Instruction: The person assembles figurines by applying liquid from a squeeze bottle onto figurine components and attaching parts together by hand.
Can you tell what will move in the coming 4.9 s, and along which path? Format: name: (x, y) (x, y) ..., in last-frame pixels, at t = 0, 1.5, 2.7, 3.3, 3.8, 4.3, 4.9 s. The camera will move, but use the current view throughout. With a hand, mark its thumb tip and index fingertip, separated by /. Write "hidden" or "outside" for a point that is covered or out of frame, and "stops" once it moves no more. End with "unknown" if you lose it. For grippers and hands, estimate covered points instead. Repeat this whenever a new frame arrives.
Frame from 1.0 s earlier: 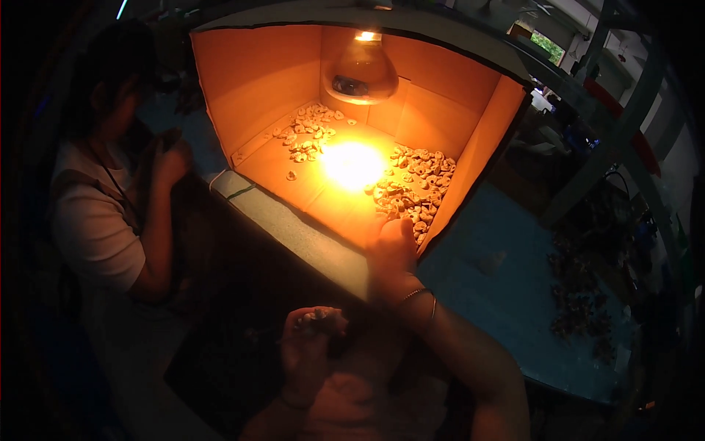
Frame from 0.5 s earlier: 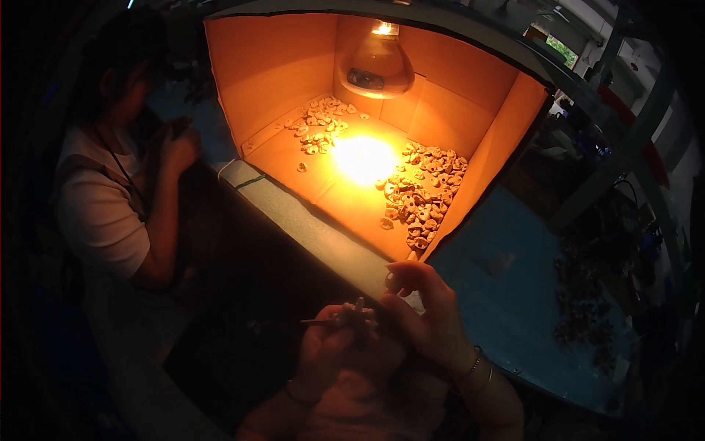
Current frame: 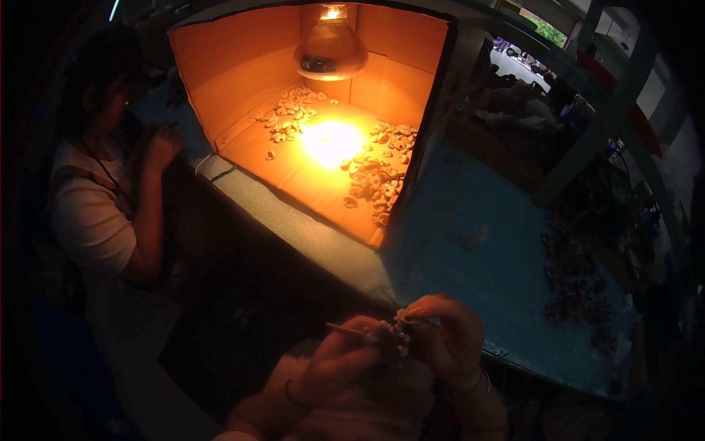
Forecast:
dinosaur figurine: (386, 336) (409, 334) (456, 359) (449, 347) (455, 350) (469, 363) (447, 372)
left hand: (367, 356)/(384, 326) (395, 335)/(386, 315) (424, 346)/(432, 331) (438, 376)/(427, 316) (436, 378)/(438, 322) (432, 382)/(444, 334) (430, 373)/(423, 358)
right hand: (409, 323)/(411, 308) (421, 338)/(427, 324) (434, 394)/(441, 328) (432, 380)/(436, 313) (436, 381)/(435, 321) (443, 396)/(475, 338) (427, 395)/(433, 382)

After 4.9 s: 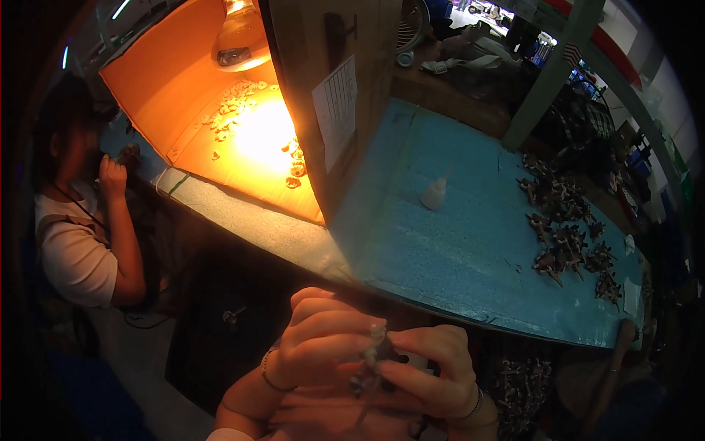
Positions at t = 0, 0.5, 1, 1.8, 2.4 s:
dinosaur figurine: (372, 362) (382, 350) (472, 224) (469, 193) hidden
dinosaur figurine: hidden hidden hidden (433, 270) (345, 255)
left hand: (385, 355)/(363, 341) (389, 353)/(379, 329) (408, 315)/(414, 271) (415, 313)/(420, 276) (349, 273)/(343, 238)
right hand: (383, 381)/(380, 368) (396, 365)/(390, 346) (468, 244)/(476, 212) (457, 267)/(459, 253) (443, 201)/(455, 182)

